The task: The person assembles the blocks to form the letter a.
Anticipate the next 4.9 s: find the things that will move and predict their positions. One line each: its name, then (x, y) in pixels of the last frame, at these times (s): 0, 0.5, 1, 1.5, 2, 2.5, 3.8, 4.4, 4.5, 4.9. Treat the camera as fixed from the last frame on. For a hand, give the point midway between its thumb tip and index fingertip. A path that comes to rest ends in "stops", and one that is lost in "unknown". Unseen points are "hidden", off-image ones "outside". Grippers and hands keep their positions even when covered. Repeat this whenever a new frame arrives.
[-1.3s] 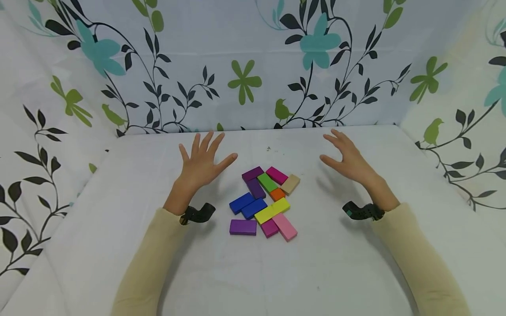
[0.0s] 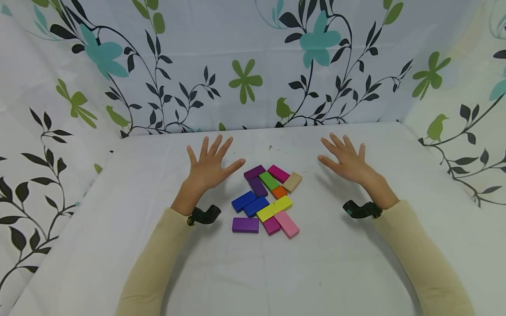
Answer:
right hand: (316, 148) (313, 150) (310, 154) (303, 161) (296, 169) (287, 182) (277, 210) (279, 211) (280, 211) (284, 210)

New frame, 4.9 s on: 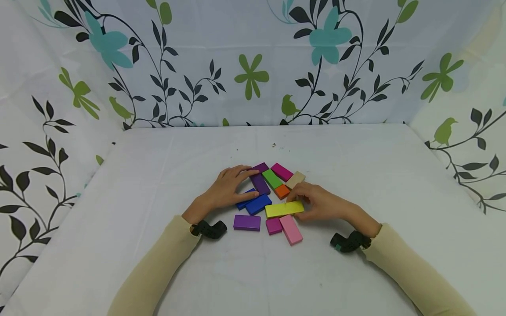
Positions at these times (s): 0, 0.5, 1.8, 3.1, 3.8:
long yellow block: (285, 209) (287, 206) (295, 188) (312, 172) (317, 170)
right hand: (287, 210) (289, 206) (298, 190) (315, 177) (318, 174)

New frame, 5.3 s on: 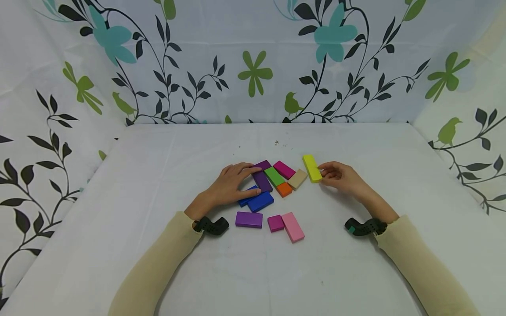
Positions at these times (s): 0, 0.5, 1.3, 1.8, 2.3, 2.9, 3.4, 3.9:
long yellow block: (312, 169) (300, 166) stops
right hand: (316, 174) (317, 170) (301, 174) (296, 177) stops

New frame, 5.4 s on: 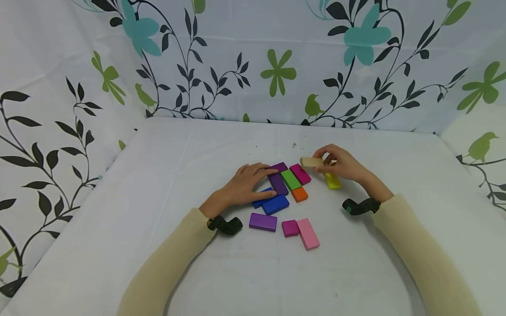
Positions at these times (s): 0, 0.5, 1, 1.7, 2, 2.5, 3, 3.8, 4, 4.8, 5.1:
right hand: (311, 164) (312, 158) (312, 154) (311, 156) (311, 156) (317, 153) (315, 152) (303, 164) (300, 168) (295, 171) (296, 173)

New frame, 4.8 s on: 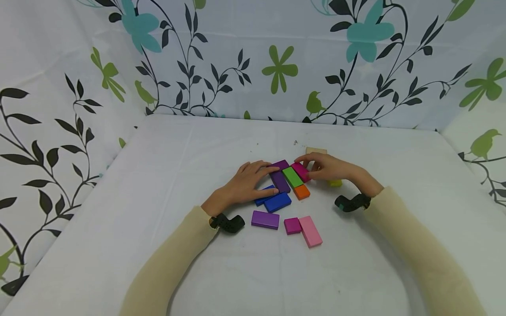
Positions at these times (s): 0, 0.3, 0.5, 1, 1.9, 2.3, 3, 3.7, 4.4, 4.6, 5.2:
magenta rectangular block: (301, 171) (302, 171) (301, 171) (301, 171) (298, 164) (298, 156) (298, 151) (295, 156) stops
right hand: (296, 169) (298, 171) (297, 171) (298, 172) (295, 165) (295, 157) stops

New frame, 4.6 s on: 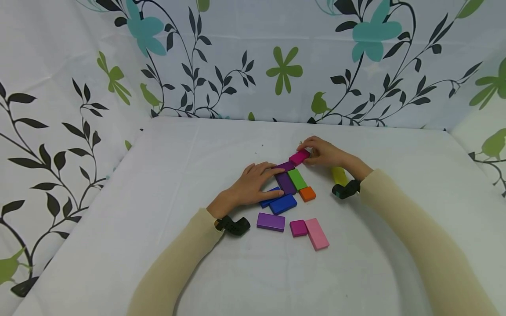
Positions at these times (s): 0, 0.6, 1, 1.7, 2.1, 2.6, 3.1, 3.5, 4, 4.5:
right hand: (297, 156) (299, 155) (299, 154) (301, 153) (303, 160) (303, 171) (306, 186) (306, 195) (306, 199) (313, 199)

